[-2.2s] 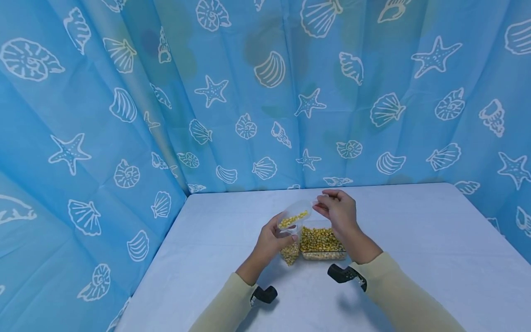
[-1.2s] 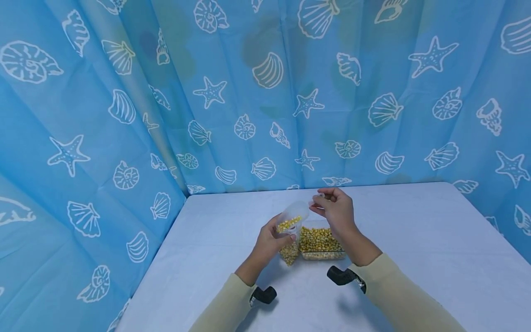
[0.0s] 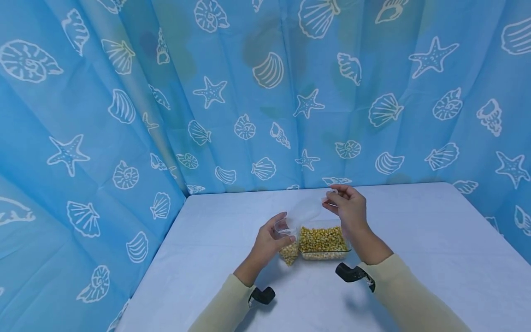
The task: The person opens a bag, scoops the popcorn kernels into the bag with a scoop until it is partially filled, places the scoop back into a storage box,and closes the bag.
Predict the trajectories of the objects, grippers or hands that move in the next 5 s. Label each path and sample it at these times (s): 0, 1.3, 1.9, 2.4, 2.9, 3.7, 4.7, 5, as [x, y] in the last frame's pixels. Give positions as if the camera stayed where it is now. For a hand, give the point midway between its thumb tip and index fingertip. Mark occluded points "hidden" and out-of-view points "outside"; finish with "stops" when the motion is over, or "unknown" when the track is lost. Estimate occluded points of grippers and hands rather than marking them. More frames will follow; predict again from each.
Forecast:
translucent plastic scoop: [307, 210] [339, 219] [335, 221] [328, 224] [323, 228] [322, 229] [327, 225] [329, 218]
right hand: [331, 188] [360, 194] [353, 198] [349, 204] [341, 211] [345, 211] [358, 213] [359, 206]

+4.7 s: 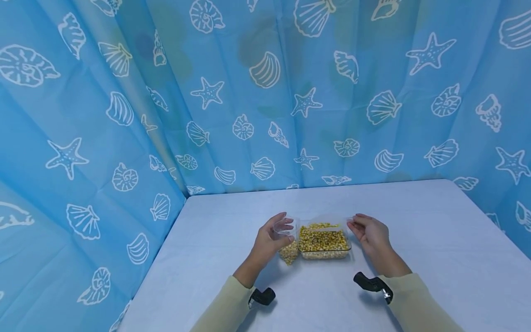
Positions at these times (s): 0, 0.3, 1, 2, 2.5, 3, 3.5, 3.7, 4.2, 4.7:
translucent plastic scoop: [326, 224] [328, 217] [324, 209] [312, 210] [309, 208] stops
right hand: [357, 211] [358, 205] [353, 193] [338, 193] [335, 191] [334, 190] stops

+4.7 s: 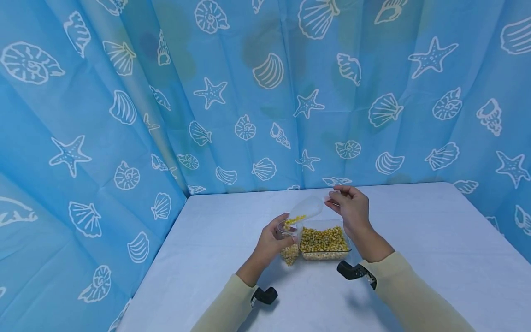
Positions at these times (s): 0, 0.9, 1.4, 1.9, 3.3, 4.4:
translucent plastic scoop: [307, 209] [309, 209] [312, 207] [323, 205] [342, 224] [336, 234]
right hand: [333, 189] [335, 189] [338, 188] [350, 186] [348, 195] [356, 210]

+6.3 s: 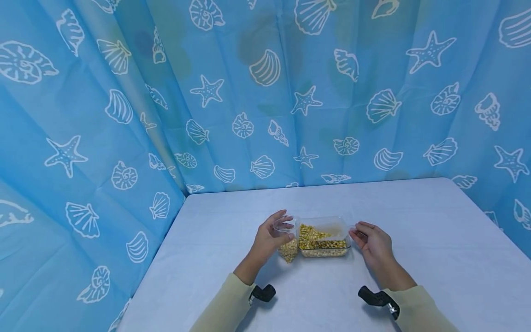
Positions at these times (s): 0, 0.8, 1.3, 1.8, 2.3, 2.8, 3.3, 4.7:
translucent plastic scoop: [330, 230] [331, 220] [327, 210] [316, 209] [310, 209] stops
right hand: [359, 219] [361, 207] [358, 195] [344, 194] [338, 193] [337, 191] [335, 189] [334, 187]

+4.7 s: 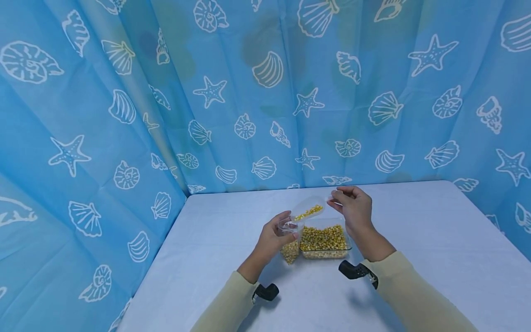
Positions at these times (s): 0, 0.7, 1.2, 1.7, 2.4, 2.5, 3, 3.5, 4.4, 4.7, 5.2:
translucent plastic scoop: [309, 207] [309, 208] [311, 206] [324, 207] [323, 227] [322, 229] [321, 233] [321, 233] [327, 225] [327, 217] [322, 208]
right hand: [335, 189] [335, 188] [338, 188] [351, 190] [346, 205] [345, 207] [342, 215] [346, 214] [355, 208] [358, 201] [351, 194]

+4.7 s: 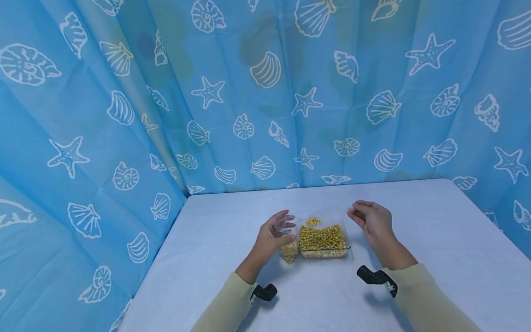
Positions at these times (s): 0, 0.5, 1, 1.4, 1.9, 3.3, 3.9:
translucent plastic scoop: [326, 216] [321, 208] [317, 208] stops
right hand: [356, 200] [349, 193] [344, 191] [342, 190] [342, 189] [338, 187] [338, 186]

